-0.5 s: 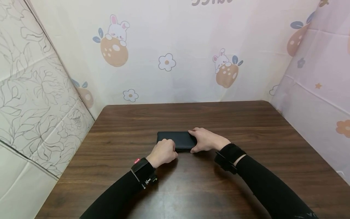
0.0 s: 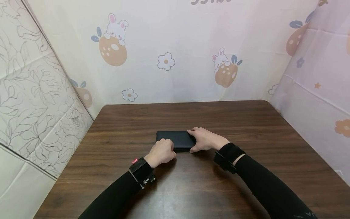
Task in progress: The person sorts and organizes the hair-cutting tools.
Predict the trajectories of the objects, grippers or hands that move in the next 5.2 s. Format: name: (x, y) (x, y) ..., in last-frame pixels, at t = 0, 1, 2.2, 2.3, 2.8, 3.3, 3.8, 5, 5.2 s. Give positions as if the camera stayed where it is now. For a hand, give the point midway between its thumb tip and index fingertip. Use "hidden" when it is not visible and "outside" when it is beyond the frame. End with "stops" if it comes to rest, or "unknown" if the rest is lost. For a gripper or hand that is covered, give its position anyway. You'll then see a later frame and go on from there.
left hand: (177, 156) (172, 155) (167, 156) (167, 155) (167, 155) (166, 156) (162, 154) (159, 152) (158, 151)

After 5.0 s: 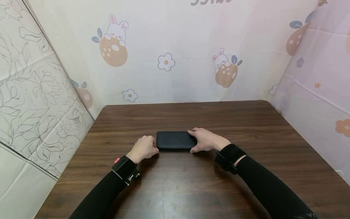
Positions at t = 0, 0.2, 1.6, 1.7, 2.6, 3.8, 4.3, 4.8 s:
left hand: (159, 152) (159, 151) (157, 148) (157, 148) (155, 145) (158, 142) (157, 141) (157, 138)

